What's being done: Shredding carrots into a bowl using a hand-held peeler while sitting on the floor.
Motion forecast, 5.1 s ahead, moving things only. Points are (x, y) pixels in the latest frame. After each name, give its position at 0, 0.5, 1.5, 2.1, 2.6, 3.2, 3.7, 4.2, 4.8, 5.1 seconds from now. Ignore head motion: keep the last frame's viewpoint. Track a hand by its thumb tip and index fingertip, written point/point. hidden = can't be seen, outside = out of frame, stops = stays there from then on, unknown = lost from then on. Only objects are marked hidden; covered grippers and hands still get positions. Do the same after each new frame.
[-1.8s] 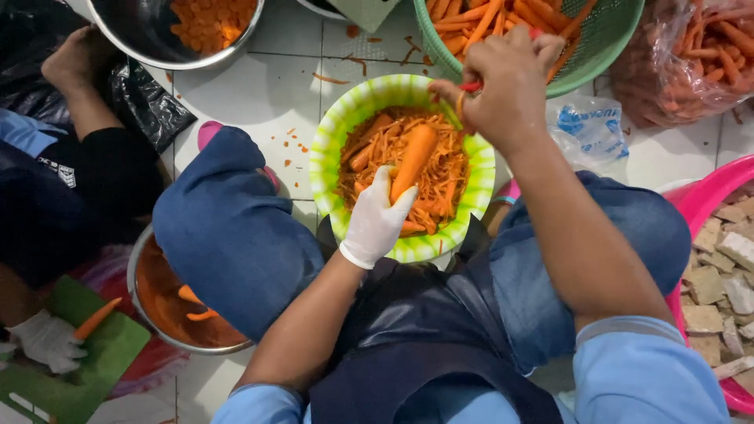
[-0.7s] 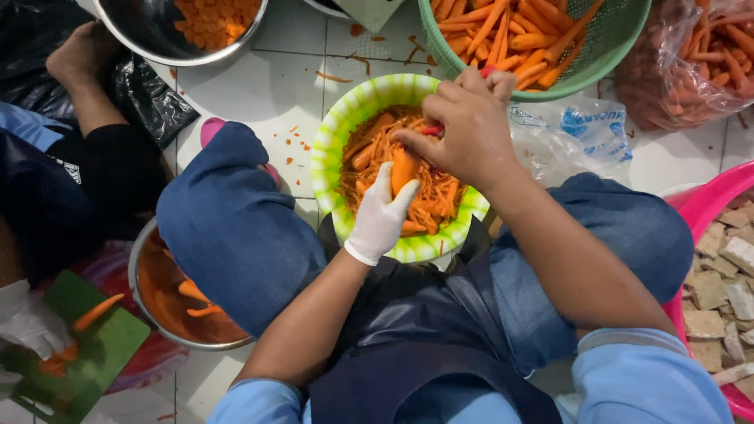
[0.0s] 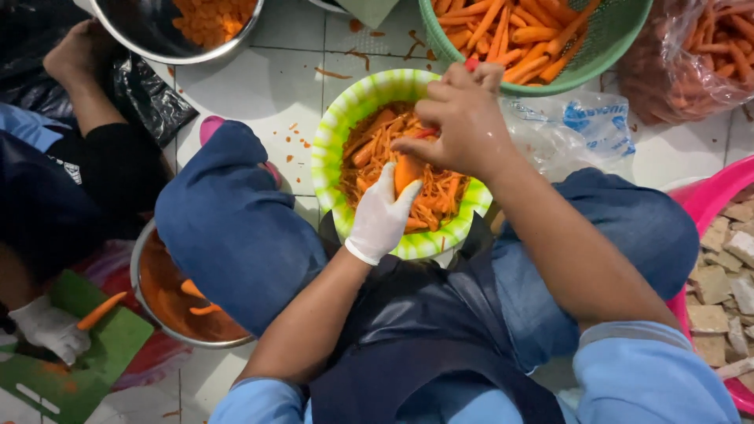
red hand-held peeler: (431, 133) (455, 103) (450, 126) (449, 132) (519, 131) (523, 140) (446, 183) (424, 170) (465, 113) (407, 176)
thick orange carrot: (408, 174) (408, 175) (412, 188) (417, 195) (420, 164) hidden hidden (536, 37) stops
long tapered orange carrot: hidden hidden hidden hidden hidden hidden (412, 208) (396, 202) (399, 188) (396, 201)
left hand: (417, 189)/(402, 173) (414, 191)/(400, 172) (388, 172)/(412, 188) (391, 166)/(417, 199) (411, 152)/(426, 152) (393, 221)/(384, 208) (413, 226)/(414, 210) (409, 224)/(402, 194) (404, 225)/(405, 186) (409, 224)/(411, 196)
right hand: (391, 147)/(435, 130) (417, 105)/(460, 104) (410, 118)/(450, 122) (410, 129)/(448, 131) (505, 89)/(536, 107) (521, 96)/(545, 107) (428, 150)/(453, 156) (392, 172)/(426, 162) (427, 111)/(469, 111) (377, 180)/(414, 169)

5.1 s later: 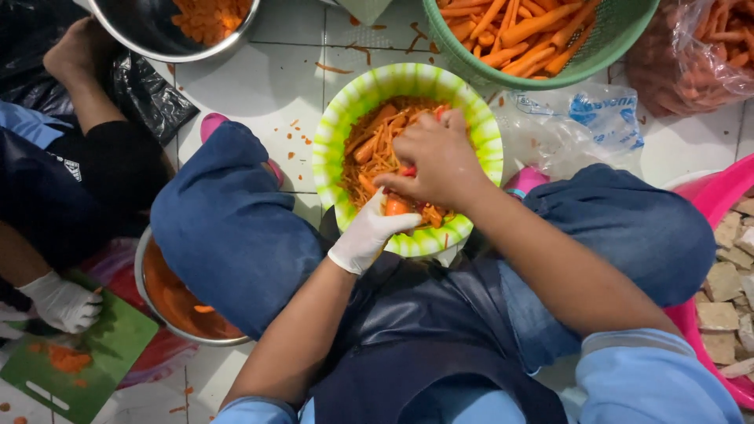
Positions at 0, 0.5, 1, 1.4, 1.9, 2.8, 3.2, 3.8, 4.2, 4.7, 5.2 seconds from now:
red hand-held peeler: (409, 172) (470, 104) (459, 113) (418, 163) (471, 103) (463, 115) (428, 138) (404, 168) (479, 90) (414, 158) (469, 97)
long tapered orange carrot: (398, 198) (409, 178) (411, 181) (398, 194) (409, 176) (407, 176) (400, 186) (389, 195) (406, 173) (397, 191) (404, 167)
left hand: (412, 220)/(414, 192) (409, 222)/(410, 175) (419, 222)/(411, 171) (412, 220)/(407, 189) (407, 221)/(406, 182) (406, 221)/(401, 177) (405, 217)/(396, 176) (403, 210)/(396, 180) (406, 213)/(395, 173) (414, 210)/(401, 181) (407, 213)/(400, 170)
right hand: (378, 177)/(415, 165) (424, 102)/(469, 107) (418, 112)/(462, 105) (380, 170)/(424, 154) (428, 99)/(475, 98) (416, 115)/(465, 117) (389, 143)/(434, 133) (369, 173)/(410, 154) (441, 81)/(486, 86) (383, 172)/(420, 152) (425, 106)/(469, 100)

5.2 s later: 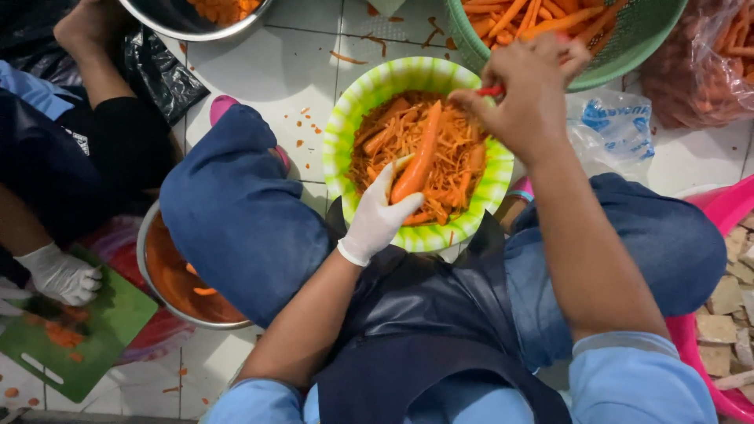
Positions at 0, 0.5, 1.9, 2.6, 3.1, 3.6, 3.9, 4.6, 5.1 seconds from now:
red hand-held peeler: (490, 92) (457, 109) (440, 135) (426, 154) (497, 81) (459, 120) (427, 138) (416, 147) (488, 101)
long tapered orange carrot: (418, 159) (418, 168) (411, 178) (406, 184) (415, 155) (412, 160) (406, 176) (406, 180) (417, 149)
left hand: (418, 205)/(413, 162) (415, 207)/(412, 170) (413, 207)/(407, 164) (419, 204)/(407, 171) (415, 203)/(406, 164) (418, 200)/(408, 166) (422, 201)/(406, 169) (416, 200)/(402, 165) (412, 189)/(403, 160)
right hand: (445, 98)/(491, 94) (421, 120)/(465, 107) (404, 142)/(442, 130) (391, 157)/(433, 144) (468, 67)/(507, 75) (423, 119)/(456, 125) (395, 146)/(433, 132) (385, 148)/(420, 140) (471, 76)/(489, 89)

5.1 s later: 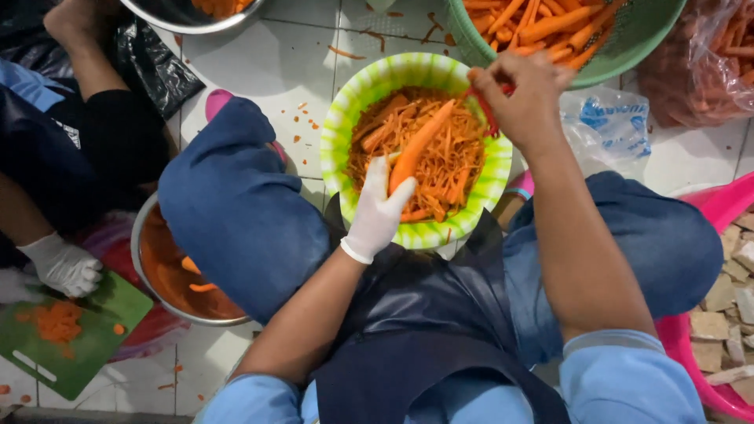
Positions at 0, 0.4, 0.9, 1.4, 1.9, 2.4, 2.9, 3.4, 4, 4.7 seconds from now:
red hand-held peeler: (488, 101) (468, 120) (492, 92) (435, 200) (471, 173) (474, 186) (432, 149) (447, 143) (457, 107) (465, 114)
long tapered orange carrot: (417, 147) (410, 150) (421, 153) (388, 148) (422, 133) (428, 164) (419, 182) (417, 167) (416, 162) (413, 160)
left hand: (412, 188)/(402, 158) (417, 183)/(400, 157) (419, 188)/(401, 161) (396, 165)/(384, 141) (423, 195)/(412, 195) (420, 193)/(405, 163) (424, 195)/(413, 189) (413, 186)/(415, 184) (412, 181)/(418, 179) (408, 185)/(412, 174)
right hand: (472, 76)/(489, 89) (434, 112)/(460, 112) (467, 69)/(503, 74) (411, 177)/(410, 159) (440, 156)/(466, 126) (437, 175)/(447, 141) (398, 156)/(435, 140) (430, 115)/(446, 127) (426, 108)/(470, 103) (423, 107)/(463, 117)

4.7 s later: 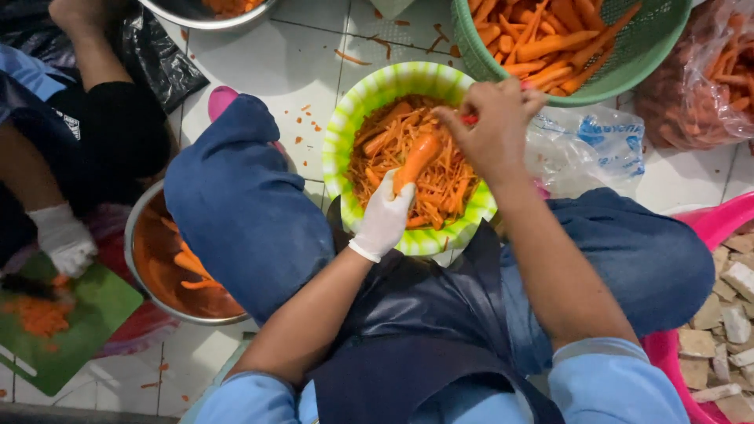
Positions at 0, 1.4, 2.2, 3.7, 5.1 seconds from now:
red hand-held peeler: (469, 120) (444, 131) (484, 115) (464, 134) (474, 107)
left hand: (409, 188)/(413, 177) (412, 190)/(400, 168) (416, 191)/(403, 166) (400, 175)/(414, 172) (407, 185)/(414, 172)
right hand: (428, 112)/(466, 123) (404, 130)/(443, 132) (470, 86)/(497, 101) (470, 109)/(480, 113) (442, 114)/(470, 109)

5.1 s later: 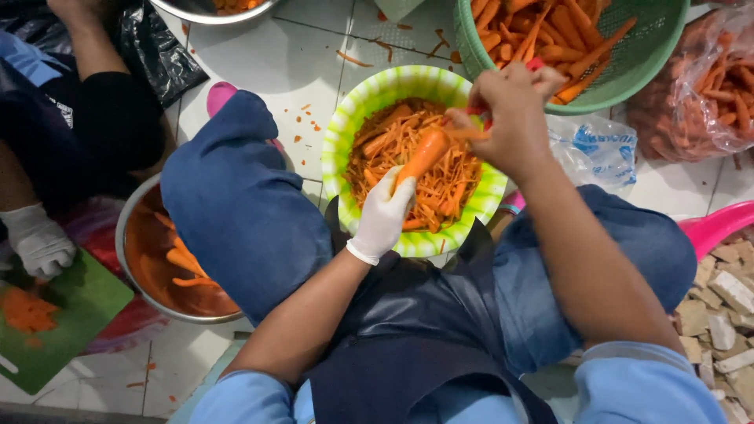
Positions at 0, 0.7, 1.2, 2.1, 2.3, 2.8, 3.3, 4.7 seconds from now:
red hand-held peeler: (479, 110) (474, 111) (438, 148) (485, 104) (491, 158) (441, 139) (445, 135) (463, 127)
long tapered orange carrot: (419, 163) (413, 158) (417, 182) (420, 160) (414, 162) (421, 173) (423, 174) (420, 164)
left hand: (411, 184)/(416, 172) (412, 186)/(409, 171) (427, 194)/(414, 171) (405, 184)/(413, 167) (408, 177)/(416, 170) (424, 193)/(415, 174) stops
right hand: (447, 115)/(476, 111) (461, 113)/(474, 112) (423, 152)/(450, 146) (455, 101)/(484, 103) (460, 144)/(488, 138) (423, 139)/(447, 135) (425, 135)/(447, 128) (436, 134)/(465, 130)

